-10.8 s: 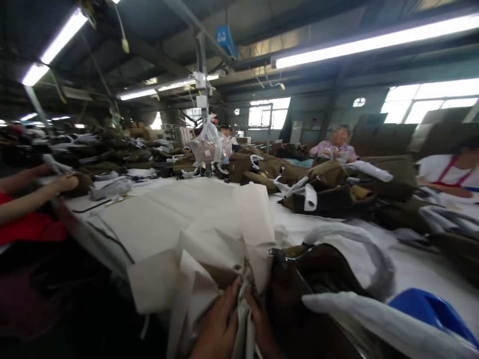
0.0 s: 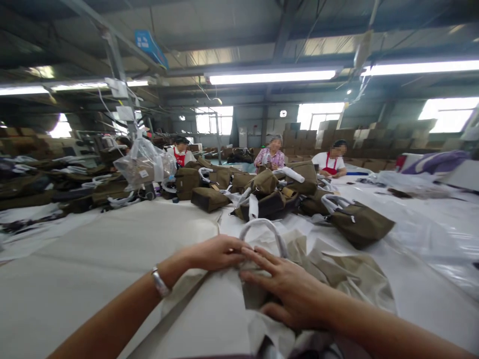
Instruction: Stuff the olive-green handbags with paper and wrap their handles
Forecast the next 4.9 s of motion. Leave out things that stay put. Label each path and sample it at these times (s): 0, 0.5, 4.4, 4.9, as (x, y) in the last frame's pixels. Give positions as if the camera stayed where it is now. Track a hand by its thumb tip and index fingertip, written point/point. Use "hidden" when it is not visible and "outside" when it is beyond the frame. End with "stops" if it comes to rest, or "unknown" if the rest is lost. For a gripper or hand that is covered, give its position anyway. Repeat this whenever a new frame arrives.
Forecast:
olive-green handbag with white-wrapped handles: (262, 251) (262, 251) (250, 285) (237, 293)
large beige stuffing paper: (254, 304) (239, 295) hidden hidden
left hand: (246, 260)/(250, 255) (183, 258)/(200, 257) (268, 327)/(272, 329) (263, 332)/(273, 328)
right hand: (268, 316)/(240, 276) (249, 307)/(229, 303) unknown

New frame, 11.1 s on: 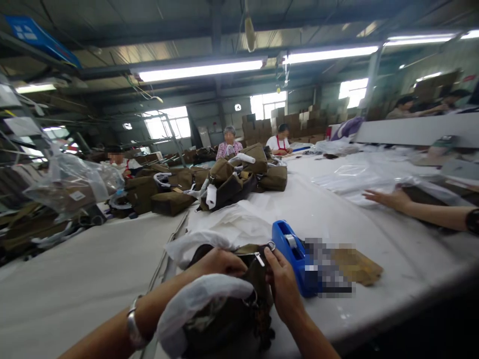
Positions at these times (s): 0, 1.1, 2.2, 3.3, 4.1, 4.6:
olive-green handbag with white-wrapped handles: (221, 309) (216, 319) (209, 310) (211, 330) (160, 305) hidden
left hand: (245, 271)/(247, 275) (195, 316)/(191, 334) (191, 277)/(197, 260) (203, 262)/(211, 284) (129, 241)/(132, 247) unknown
right hand: (264, 249)/(261, 254) (268, 239)/(264, 243) (235, 261)/(232, 252) (228, 285)/(225, 269) (253, 285)/(247, 277) (237, 302)/(230, 295)

